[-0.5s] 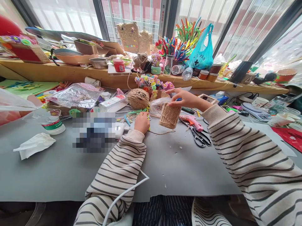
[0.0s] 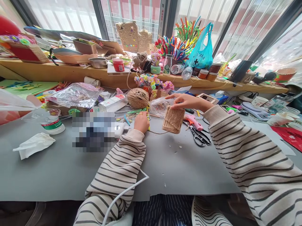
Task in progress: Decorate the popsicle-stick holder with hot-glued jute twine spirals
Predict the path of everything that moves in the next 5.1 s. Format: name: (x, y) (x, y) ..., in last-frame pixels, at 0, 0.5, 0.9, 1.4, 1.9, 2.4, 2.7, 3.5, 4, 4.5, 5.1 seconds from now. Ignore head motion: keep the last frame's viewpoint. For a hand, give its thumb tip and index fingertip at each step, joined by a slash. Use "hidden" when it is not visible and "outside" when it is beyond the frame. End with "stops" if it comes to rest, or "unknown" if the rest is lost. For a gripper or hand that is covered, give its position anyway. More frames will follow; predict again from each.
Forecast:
twine-wrapped popsicle-stick holder: (173, 119) (169, 116) (165, 103) (159, 107) (157, 107) (155, 107) (154, 109) (153, 106) (153, 106) (162, 112) (169, 117)
left hand: (145, 119)/(148, 113) (147, 117)/(149, 113) (153, 112)/(155, 115) (156, 113)/(158, 121) (155, 113)/(158, 120) (155, 113)/(158, 118) (152, 110)/(156, 119) (155, 116)/(155, 116) (156, 117)/(155, 116) (154, 123)/(155, 121) (153, 120)/(152, 116)
right hand: (170, 108)/(178, 112) (168, 104)/(172, 108) (169, 93)/(170, 98) (162, 95)/(162, 100) (159, 96)/(157, 98) (154, 109)/(156, 99) (156, 116)/(155, 100) (156, 108)/(156, 100) (162, 97)/(161, 103) (166, 104)/(167, 108) (165, 111)/(168, 113)

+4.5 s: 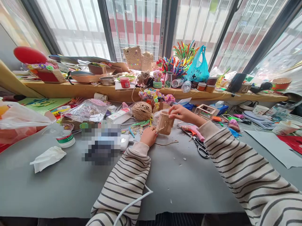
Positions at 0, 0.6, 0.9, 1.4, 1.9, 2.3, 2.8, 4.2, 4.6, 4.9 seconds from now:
twine-wrapped popsicle-stick holder: (165, 124) (171, 128) (169, 128) (170, 129) stops
left hand: (157, 134)/(158, 132) (156, 131)/(155, 127) (156, 131)/(155, 127) unknown
right hand: (168, 117)/(169, 120) (167, 122)/(170, 124) (170, 126)/(169, 125) (173, 126)/(173, 125) (176, 123)/(174, 122) (167, 121)/(168, 122) (167, 119)/(169, 123) (175, 125)/(170, 125) (175, 132)/(169, 126) (174, 129)/(169, 126)

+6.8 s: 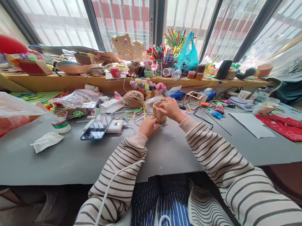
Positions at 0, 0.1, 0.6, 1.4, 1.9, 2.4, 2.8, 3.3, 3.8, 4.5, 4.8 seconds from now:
short piece of jute twine: (162, 126) (162, 126) (160, 124) (161, 125) (160, 129) (160, 129) (160, 129) (160, 131) (159, 133) (162, 124) (162, 123)
right hand: (158, 109)/(160, 108) (164, 109)/(164, 106) (165, 127)/(165, 123) (167, 124)/(167, 123) (173, 120)/(172, 121) (176, 118)/(177, 120) (180, 116)/(180, 117) (201, 110)/(192, 108) (165, 132)/(166, 131) (168, 123)/(170, 123) (176, 116)/(176, 116)

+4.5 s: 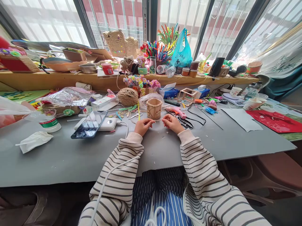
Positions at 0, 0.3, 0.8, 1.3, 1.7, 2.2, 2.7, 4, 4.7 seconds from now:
right hand: (162, 119)/(164, 120) (169, 113)/(169, 113) (182, 108)/(176, 107) (157, 120)/(156, 123) (158, 120)/(157, 123) (159, 121)/(158, 121) (159, 121)/(158, 119) (158, 122)/(158, 124) (159, 118)/(159, 121)

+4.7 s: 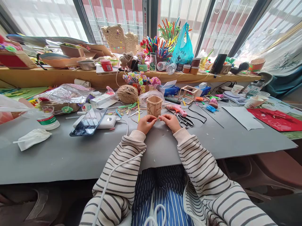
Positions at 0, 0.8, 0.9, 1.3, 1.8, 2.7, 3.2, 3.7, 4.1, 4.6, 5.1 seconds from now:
right hand: (159, 116)/(159, 119) (158, 120)/(158, 121) (157, 120)/(158, 121) (160, 116)/(160, 119) (158, 119)/(159, 120) (158, 119)/(157, 122) (208, 103)/(195, 106) unknown

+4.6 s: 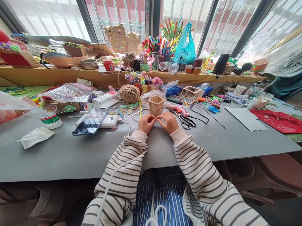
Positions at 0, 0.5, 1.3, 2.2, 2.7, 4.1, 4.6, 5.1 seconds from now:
short piece of jute twine: (157, 118) (158, 117) (159, 116) (148, 129) (148, 129) (156, 117) stops
left hand: (157, 119)/(156, 120) (158, 119)/(157, 120) (163, 114)/(160, 119) (219, 151)/(213, 153) (189, 167)/(203, 170) (158, 117)/(157, 117) stops

